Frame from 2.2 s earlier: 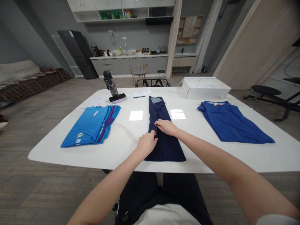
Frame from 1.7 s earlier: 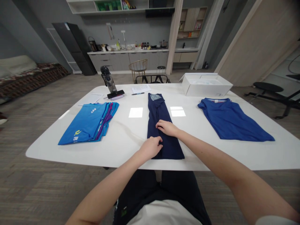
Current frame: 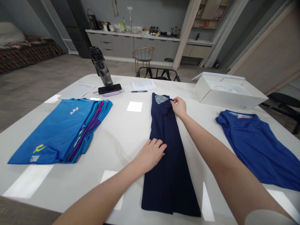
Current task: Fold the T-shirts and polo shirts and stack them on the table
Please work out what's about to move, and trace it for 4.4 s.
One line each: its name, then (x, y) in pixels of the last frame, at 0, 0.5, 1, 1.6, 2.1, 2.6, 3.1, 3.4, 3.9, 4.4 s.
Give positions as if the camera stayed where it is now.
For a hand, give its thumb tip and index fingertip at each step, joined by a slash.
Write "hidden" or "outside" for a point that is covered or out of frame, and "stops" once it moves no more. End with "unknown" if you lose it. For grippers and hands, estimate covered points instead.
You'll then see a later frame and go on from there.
navy T-shirt: (167, 139) (167, 140) (169, 148) (173, 157) (177, 148) (166, 127) (165, 119) (165, 112) (164, 110) (162, 112)
left hand: (163, 153)/(166, 147) (156, 152)/(164, 152) (158, 156)/(163, 157) (147, 195)/(152, 196) (160, 152)/(158, 149) (160, 124)/(158, 122) (159, 109)/(157, 107) (160, 98)/(158, 97) (157, 91)/(155, 84) (162, 103)/(161, 98)
right hand: (172, 101)/(172, 101) (169, 109)/(169, 106) (178, 159)/(174, 155) (195, 198)/(190, 197) (195, 161)/(192, 156) (173, 126)/(174, 126) (172, 113)/(172, 112) (174, 101)/(174, 99) (172, 95)/(176, 90) (163, 100)/(163, 97)

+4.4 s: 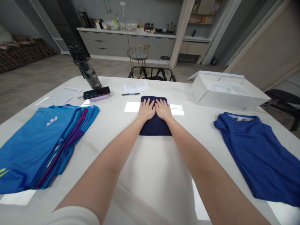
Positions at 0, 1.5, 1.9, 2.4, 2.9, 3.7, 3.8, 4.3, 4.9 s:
navy T-shirt: (155, 117) (154, 132) (155, 134) (156, 132) (156, 178) (156, 172) (156, 172) (184, 171) (285, 179)
left hand: (155, 107)/(154, 101) (150, 156)/(149, 141) (137, 156)/(144, 147) (135, 154)/(143, 149) (129, 206)/(135, 208) (145, 150)/(136, 142) (146, 152)/(138, 147) (169, 157)/(168, 140) (259, 161)/(252, 134)
right hand: (156, 104)/(157, 99) (162, 156)/(162, 142) (172, 157)/(168, 151) (173, 153)/(168, 150) (185, 215)/(178, 217) (163, 153)/(175, 155) (162, 157)/(172, 158) (196, 154)/(192, 143) (285, 159)/(282, 140)

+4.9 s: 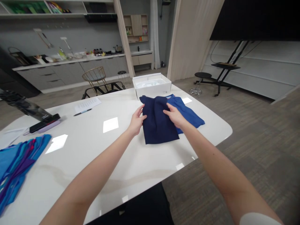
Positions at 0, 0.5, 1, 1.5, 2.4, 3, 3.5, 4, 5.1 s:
navy T-shirt: (158, 119) (173, 115) (173, 113) (169, 114) stops
bright blue printed T-shirt: (7, 165) (7, 165) (7, 165) (7, 165) outside (59, 141) (113, 126) (111, 132) (108, 140)
left hand: (148, 116)/(145, 105) (165, 118)/(165, 112) (156, 121)/(159, 118) (93, 149)/(98, 146) outside (89, 131)/(94, 130) (120, 143)/(121, 145) (105, 147)/(107, 142) (95, 147)/(94, 149)
right hand: (163, 110)/(161, 102) (181, 111)/(181, 105) (163, 117)/(161, 114) (105, 143)/(105, 144) (28, 171)/(30, 170) (108, 132)/(111, 132) (123, 127)/(124, 122) (106, 152)/(108, 149) (109, 159)/(119, 153)

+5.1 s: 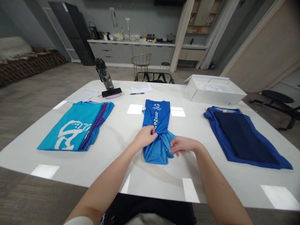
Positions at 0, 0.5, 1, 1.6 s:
left hand: (154, 133)/(153, 135) (159, 136)/(159, 131) (169, 127)/(164, 121) (163, 116)/(160, 120)
right hand: (169, 153)/(177, 151) (167, 132)/(170, 135) (169, 129)/(171, 132) (168, 121)/(172, 122)

